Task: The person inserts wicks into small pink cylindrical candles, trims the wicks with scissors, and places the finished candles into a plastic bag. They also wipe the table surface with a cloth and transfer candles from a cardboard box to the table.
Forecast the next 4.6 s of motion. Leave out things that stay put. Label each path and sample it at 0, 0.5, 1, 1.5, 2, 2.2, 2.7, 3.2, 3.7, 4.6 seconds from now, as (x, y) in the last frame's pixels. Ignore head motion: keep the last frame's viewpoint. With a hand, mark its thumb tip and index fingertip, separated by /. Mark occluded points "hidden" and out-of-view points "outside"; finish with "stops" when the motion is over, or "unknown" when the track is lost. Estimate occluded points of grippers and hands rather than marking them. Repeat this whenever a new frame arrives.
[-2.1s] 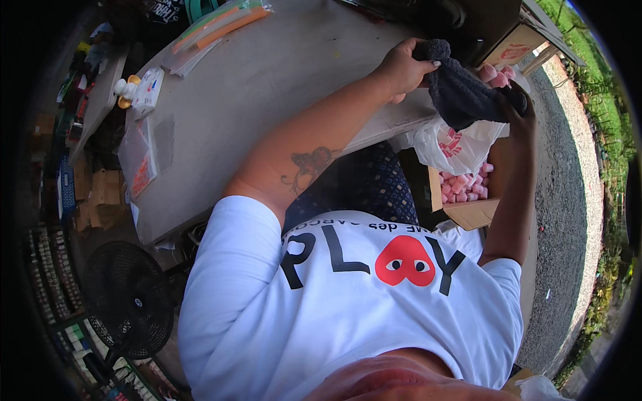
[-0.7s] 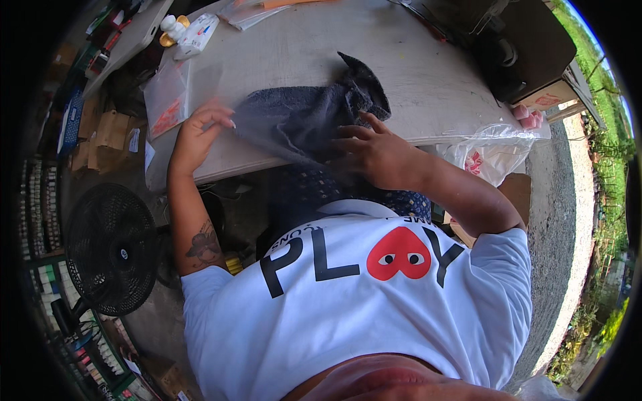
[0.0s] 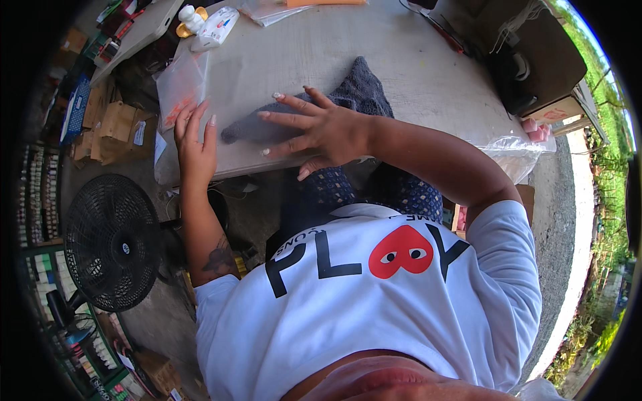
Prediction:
dark gray cloth: (326, 103) (415, 59) (265, 64) (279, 52) (490, 116) (514, 123) (444, 86) (530, 149) (446, 117) (395, 82)
left hand: (206, 118)/(205, 100) (218, 101)/(207, 85) (214, 110)/(202, 94) (210, 112)/(199, 96) (202, 107)/(192, 92) (199, 104)/(187, 88) (224, 117)/(204, 93) (374, 82)/(381, 75) (430, 91)/(415, 71) (308, 11)/(326, 4)
right hand: (301, 173)/(268, 154) (396, 37)/(391, 29) (217, 89)/(211, 78) (230, 68)/(223, 61) (497, 119)/(495, 107) (526, 124)/(524, 106) (432, 98)/(429, 93) (552, 113)/(551, 97) (477, 111)/(480, 66) (480, 30)/(469, 26)

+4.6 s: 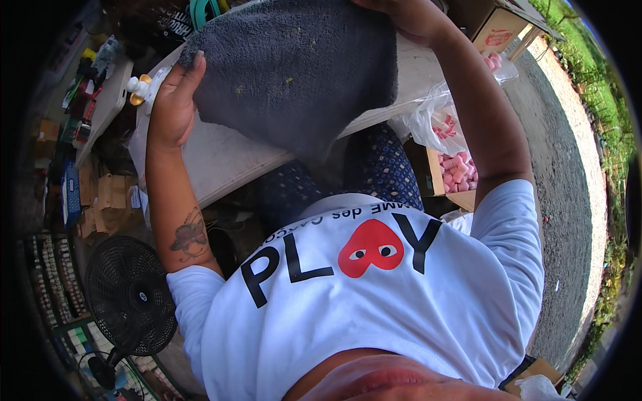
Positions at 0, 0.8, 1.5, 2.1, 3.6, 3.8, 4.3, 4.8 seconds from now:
dark gray cloth: (296, 75) (301, 109) (295, 83) stops
cardboard box of pink candles: (453, 172) (453, 172) (478, 162) (462, 166) (448, 172) stops
white plastic bag with red print: (439, 120) (439, 120) (439, 120) (439, 120) (447, 95) (439, 96) (415, 106) (415, 106)
left hand: (193, 58)/(208, 43) (204, 138)/(212, 130) (304, 137)/(293, 100) (446, 185)/(462, 175) (427, 104)/(444, 78) stops
right hand: outside (273, 22)/(269, 10) (483, 159)/(485, 159) (426, 186)/(433, 189) (506, 60)/(506, 64) (501, 61)/(506, 65) (496, 65)/(505, 68) (444, 167)/(466, 158)

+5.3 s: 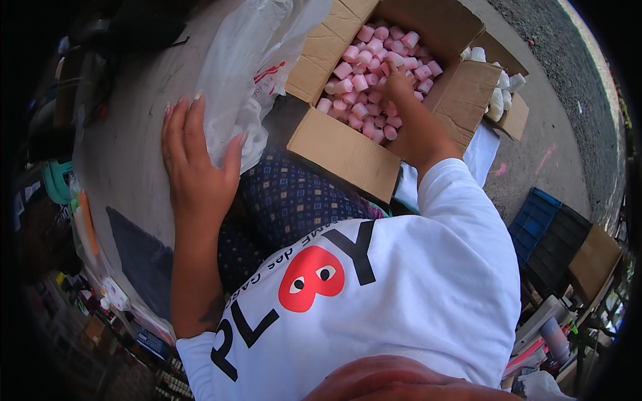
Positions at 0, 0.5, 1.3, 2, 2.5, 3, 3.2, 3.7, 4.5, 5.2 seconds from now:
handful of pink candles: (395, 66) (395, 70) (99, 134) stops
handful of pink candles: hidden hidden hidden hidden (396, 87) (393, 106) (405, 94) (185, 135) (106, 172) (106, 172)
left hand: (231, 136)/(202, 96) (228, 165)/(186, 129) (176, 258)/(141, 245) (160, 268)/(133, 251) (158, 266)/(132, 248) (161, 269)/(134, 252) (161, 262)/(134, 246) (167, 253)/(139, 241) (345, 106)/(334, 80) (354, 58)/(339, 64)
right hand: (376, 90)/(386, 59) (398, 77)/(373, 41) (138, 158)/(124, 117) (389, 107)/(389, 83) (387, 103)/(390, 74) (381, 96)/(388, 81) (404, 82)/(394, 73) (185, 162)/(144, 113) (425, 36)/(422, 48) (392, 46)/(403, 45)

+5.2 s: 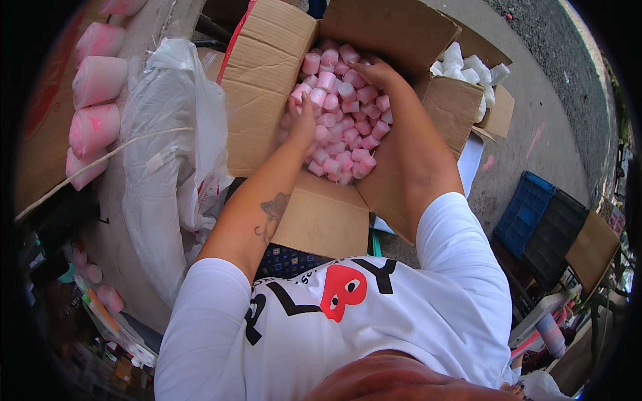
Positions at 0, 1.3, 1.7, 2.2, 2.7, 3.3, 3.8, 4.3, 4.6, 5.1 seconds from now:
handful of pink candles: (336, 88) (364, 127) (138, 354) (103, 314) (116, 321) stops
handful of pink candles: hidden hidden hidden hidden hidden hidden (327, 117) (333, 122) (332, 122) (324, 131)
left hand: (304, 95)/(291, 99) (367, 86)/(373, 76) (93, 346)/(90, 318) (85, 308)/(89, 288) (74, 323)/(68, 313) (311, 109)/(293, 111) (316, 120)/(290, 121) (313, 114)/(305, 116) (311, 113)/(308, 115) (316, 116)/(318, 115)
right hand: (347, 65)/(361, 57) (381, 95)/(365, 79) (109, 337)/(88, 300) (95, 316)/(89, 296) (193, 341)/(172, 311) (355, 85)/(379, 79) (337, 104)/(357, 90) (345, 93)/(354, 88) (342, 96)/(355, 93) (323, 124)/(332, 116)

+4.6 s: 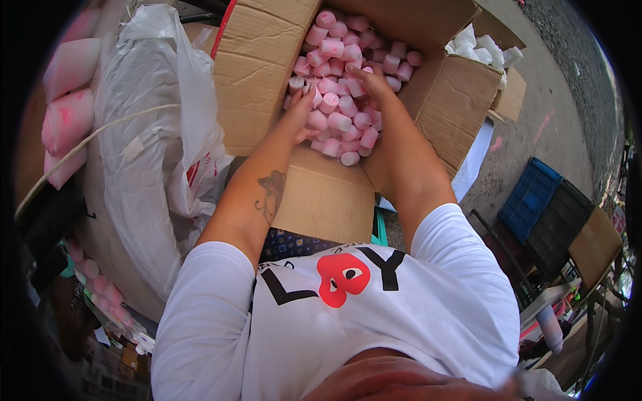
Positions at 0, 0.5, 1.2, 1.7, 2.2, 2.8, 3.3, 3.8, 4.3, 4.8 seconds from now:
handful of pink candles: (336, 95) (327, 105) (347, 68) (141, 336) (131, 327) stops
handful of pink candles: hidden hidden hidden hidden hidden hidden hidden (342, 75) (332, 81) (325, 84)
left hand: (313, 86)/(310, 88) (319, 90)/(321, 89) (405, 129)/(387, 67) (131, 349)/(120, 324) (130, 339)/(123, 320) (323, 213)/(308, 176) (313, 86)/(291, 84) (304, 73)/(299, 76) (310, 73)/(314, 84) (310, 72)/(316, 84)
right hand: (347, 68)/(361, 66) (326, 97)/(336, 89) (427, 127)/(416, 84) (132, 344)/(124, 328) (116, 341)/(100, 313) (355, 55)/(363, 53) (380, 43)/(399, 39) (373, 52)/(388, 42) (344, 64)/(351, 55) (330, 76)/(334, 71)

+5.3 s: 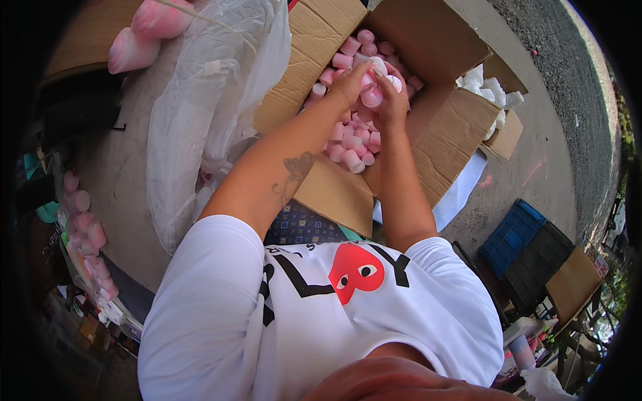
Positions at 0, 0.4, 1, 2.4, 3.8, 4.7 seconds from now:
handful of pink candles: (377, 83) (445, 97) (89, 253) (102, 264) stops
handful of pink candles: hidden hidden hidden hidden (338, 130) (371, 99)
left hand: (370, 63)/(376, 69) (478, 70)/(452, 40) (71, 252)/(72, 228) (155, 231)/(121, 212) (340, 109)/(328, 114) (377, 74)/(387, 87)
right hand: (376, 73)/(382, 63) (476, 132)/(490, 73) (81, 262)/(71, 228) (360, 120)/(393, 118) (349, 126)/(372, 120) (373, 86)/(391, 79)

